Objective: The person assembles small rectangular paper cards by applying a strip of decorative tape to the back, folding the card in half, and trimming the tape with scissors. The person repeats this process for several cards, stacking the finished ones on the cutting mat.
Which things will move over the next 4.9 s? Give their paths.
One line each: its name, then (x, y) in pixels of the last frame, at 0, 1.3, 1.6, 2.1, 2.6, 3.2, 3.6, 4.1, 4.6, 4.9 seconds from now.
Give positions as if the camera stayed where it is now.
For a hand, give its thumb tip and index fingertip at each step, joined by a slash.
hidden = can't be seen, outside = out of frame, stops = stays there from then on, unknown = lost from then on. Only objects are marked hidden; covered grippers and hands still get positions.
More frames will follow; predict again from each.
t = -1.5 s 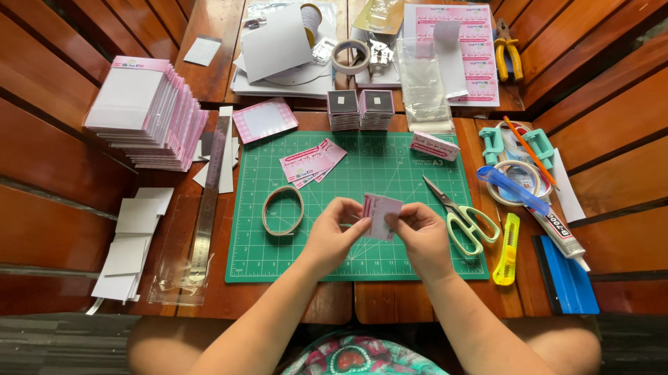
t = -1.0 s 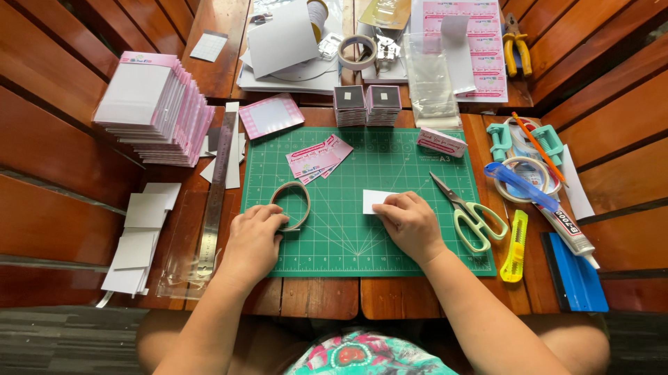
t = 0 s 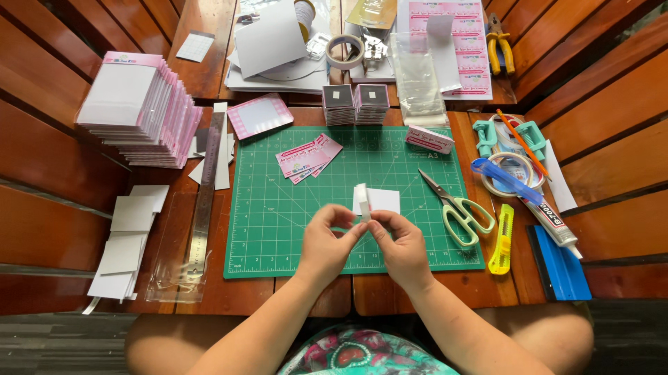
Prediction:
small card, pink front and white back: (380, 202) (380, 202) (380, 202) (372, 201) (366, 200) stops
thin white tape roll with red core: (363, 203) (411, 203) (443, 221) (406, 234) (398, 228) stops
left hand: (368, 226)/(355, 218) (380, 216)/(378, 215) (348, 193)/(353, 182) (353, 203)/(357, 197) (350, 201)/(356, 197) (349, 201)/(356, 197) (350, 202)/(356, 197) (352, 206)/(356, 196) stops
right hand: (370, 223)/(366, 213) (396, 211)/(396, 208) (419, 220)/(419, 218) (375, 218)/(376, 216) (369, 210)/(370, 209) (367, 212)/(369, 209) (366, 212)/(369, 209) (368, 210)/(370, 207) (368, 211)/(369, 206) (368, 205)/(372, 208)

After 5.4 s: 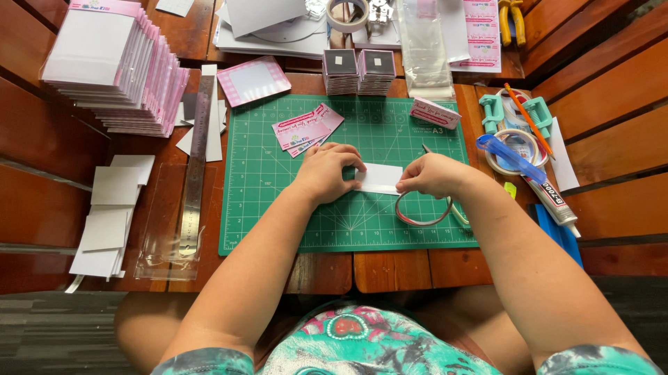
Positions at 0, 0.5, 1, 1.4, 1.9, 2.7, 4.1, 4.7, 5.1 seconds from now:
small card, pink front and white back: (379, 178) (381, 179) (381, 178) (382, 177) (384, 177) (387, 176) (386, 175) (442, 160) (442, 160)
thin white tape roll with red core: (423, 205) (436, 211) (436, 212) (435, 213) (434, 215) (434, 215) hidden (388, 181) (423, 158)
scissors with pale green handles: (456, 200) (456, 200) (456, 200) (456, 200) (456, 200) (456, 200) (456, 200) (456, 200) (468, 185)
left hand: (359, 187)/(361, 173) (359, 187)/(360, 173) (358, 187)/(361, 172) (359, 187)/(360, 173) (363, 185)/(360, 172) (364, 189)/(344, 169) (399, 214)/(400, 201) (400, 181)/(398, 170) (403, 175)/(400, 168)
right hand: (401, 190)/(402, 193) (403, 186)/(410, 191) (402, 185)/(412, 191) (402, 185)/(411, 192) (403, 184)/(413, 189) (403, 184)/(414, 186) (415, 175)/(412, 179) (404, 174)/(398, 173) (469, 191)/(472, 170)

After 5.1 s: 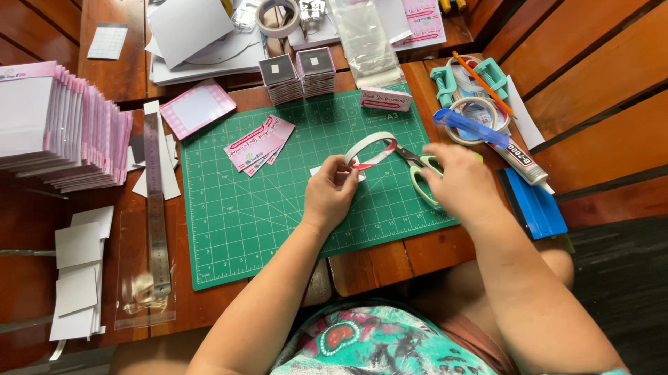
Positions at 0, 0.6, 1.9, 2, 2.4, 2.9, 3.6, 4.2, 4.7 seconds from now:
small card, pink front and white back: (340, 174) (340, 174) (340, 174) (340, 174) (340, 174) (340, 174) (340, 174) (330, 178) (326, 178)
thin white tape roll with red core: (372, 151) (362, 156) (363, 141) (364, 141) (363, 142) (359, 141) (277, 177) (242, 201) (238, 200)
scissors with pale green handles: (423, 168) (415, 185) (398, 200) (398, 200) (399, 200) (404, 197) (415, 186) stops
left hand: (356, 172)/(352, 165) (343, 156)/(348, 161) (362, 156)/(357, 166) (361, 155)/(358, 165) (361, 154)/(357, 165) (352, 153)/(352, 165) (258, 186)/(271, 195) (222, 207)/(236, 217) (218, 208)/(232, 217)
right hand: (427, 173)/(426, 151) (425, 207)/(416, 186) (398, 218)/(400, 198) (397, 219)/(400, 198) (397, 217)/(398, 197) (401, 214)/(404, 194) (359, 198)/(353, 180) (337, 190)/(366, 157) (335, 190)/(361, 159)

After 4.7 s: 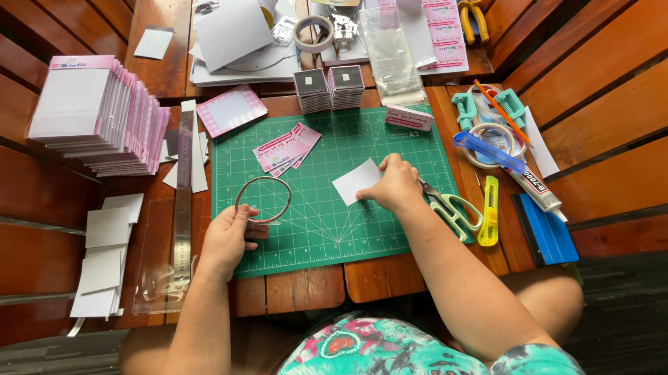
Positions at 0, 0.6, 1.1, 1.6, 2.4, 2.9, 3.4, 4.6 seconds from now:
small card, pink front and white back: (357, 182) (346, 181) (317, 197) (331, 185) (331, 185) (331, 185) (322, 189) (317, 190)
thin white tape roll with red core: (263, 199) (246, 194) (248, 193) (310, 175) (362, 167) (403, 233) (371, 211) (367, 209)
left hand: (244, 204)/(256, 214) (221, 205)/(244, 214) (229, 212)/(253, 215) (303, 197)/(323, 211) (342, 187)/(338, 189) (306, 183)/(313, 180) (318, 192)/(320, 189) (320, 200)/(318, 191)
right hand: (356, 198)/(383, 171) (350, 160)/(333, 161) (313, 190)/(307, 192) (320, 186)/(309, 186) (359, 181)/(359, 175) (378, 231)/(385, 232) (337, 196)/(338, 195) (331, 199)/(336, 197)

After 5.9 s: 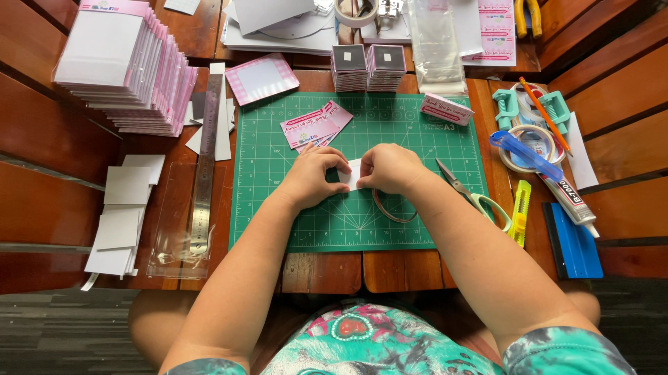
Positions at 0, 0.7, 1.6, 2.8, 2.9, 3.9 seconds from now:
small card, pink front and white back: (354, 174) (365, 171) (365, 172) (371, 167) (370, 167) (360, 172)
thin white tape roll with red core: (397, 200) (411, 186) hidden hidden hidden (416, 183)
left hand: (350, 191)/(347, 174) (361, 189)/(353, 169) (363, 190)/(362, 167) (379, 181)/(354, 164) (379, 182)/(354, 164) (389, 201)/(384, 179)
right hand: (360, 184)/(363, 182) (376, 171)/(380, 174) (386, 176)/(395, 176) (384, 177)/(398, 176) (383, 177)/(398, 176) (394, 164)/(399, 168)

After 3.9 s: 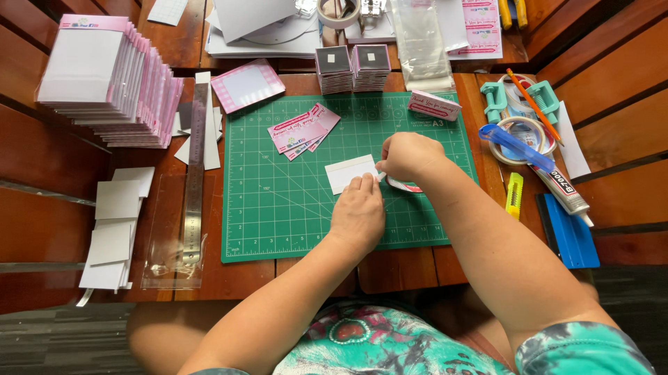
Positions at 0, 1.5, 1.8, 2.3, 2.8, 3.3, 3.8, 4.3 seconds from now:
thin white tape roll with red core: (405, 181) (376, 153) stops
scissors with pale green handles: hidden (467, 192) (466, 196) (437, 212) (427, 206) (423, 205) (420, 205) (416, 205)
left hand: (380, 201)/(374, 179) (374, 178)/(371, 173) (368, 172)/(367, 169) stops
right hand: (382, 164)/(387, 167) (466, 204)/(468, 187) (458, 220)/(457, 195) (424, 236)/(431, 210) (416, 227)/(421, 204) (414, 227)/(419, 205) stops

